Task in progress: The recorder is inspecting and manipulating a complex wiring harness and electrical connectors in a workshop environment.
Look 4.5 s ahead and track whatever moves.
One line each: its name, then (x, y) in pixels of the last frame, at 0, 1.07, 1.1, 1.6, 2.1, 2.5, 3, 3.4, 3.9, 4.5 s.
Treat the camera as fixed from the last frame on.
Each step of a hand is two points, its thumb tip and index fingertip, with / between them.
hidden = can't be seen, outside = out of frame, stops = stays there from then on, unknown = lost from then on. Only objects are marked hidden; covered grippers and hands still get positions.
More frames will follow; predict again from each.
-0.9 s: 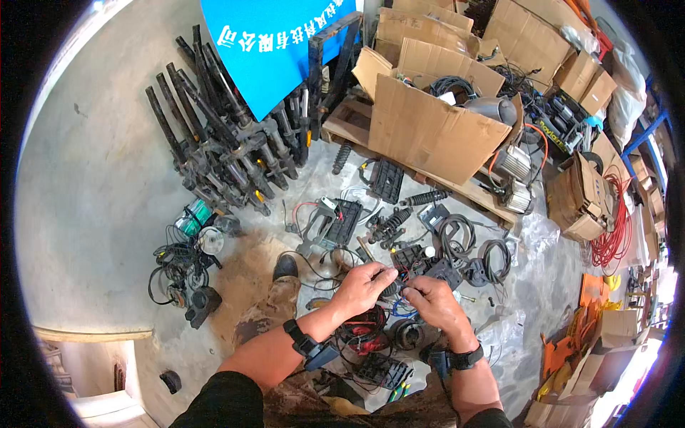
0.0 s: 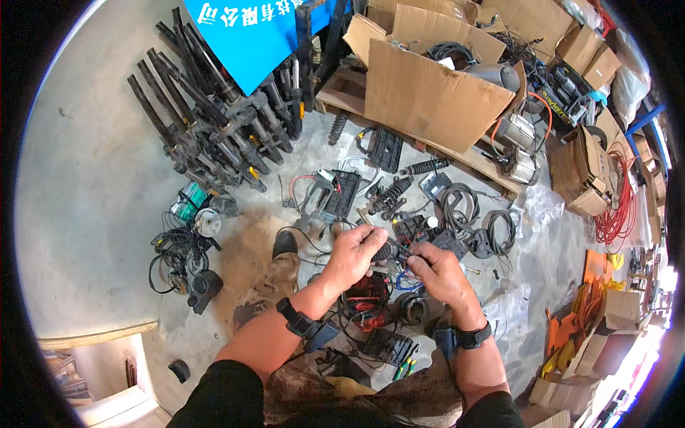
black plug with cable and colored wires: (390, 253) (387, 256) (386, 256) (384, 248) (386, 245) (389, 244) (383, 242) stops
left hand: (382, 231)/(386, 239) (386, 234)/(391, 244) (386, 235)/(391, 243) (382, 240)/(390, 231) (379, 252)/(389, 229) (383, 258)/(391, 228) (390, 261)/(390, 228) stops
right hand: (412, 261)/(413, 258) (403, 255)/(401, 253) (403, 254)/(401, 253) (413, 255)/(413, 246) (400, 259)/(403, 239) (401, 259)/(406, 257) (411, 247)/(412, 258) (407, 248)/(409, 260) (406, 254)/(405, 261) (416, 246)/(412, 244)

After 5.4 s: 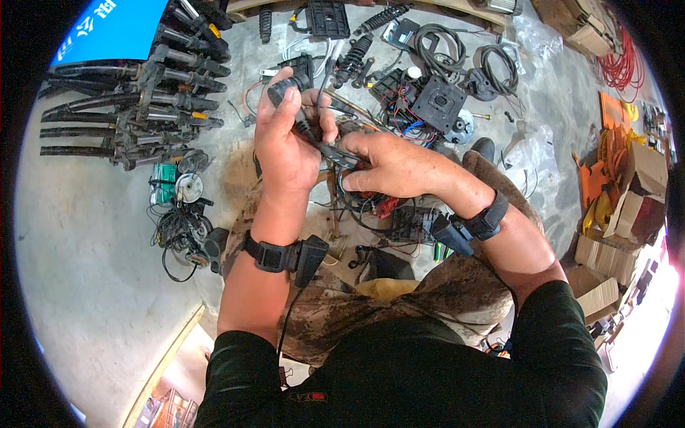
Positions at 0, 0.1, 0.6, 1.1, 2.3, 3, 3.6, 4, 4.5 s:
black plug with cable and colored wires: (308, 131) (311, 119) (389, 83) (409, 86) (303, 99) (330, 97) (357, 107) (352, 91) (357, 101)
left hand: (291, 92)/(292, 71) (289, 89)/(287, 68) (303, 104)/(292, 77) (401, 172)/(406, 144) (216, 92)/(228, 87) (317, 97)/(326, 97) (353, 122)/(352, 110) (335, 107)/(331, 97) (354, 120)/(351, 111)
right hand: (350, 186)/(345, 159) (354, 166)/(354, 154) (391, 84)/(387, 86) (417, 57)/(399, 59) (372, 133)/(372, 143) (366, 128)/(359, 138) (386, 104)/(376, 102) (398, 88)/(391, 84) (386, 98)/(391, 110)

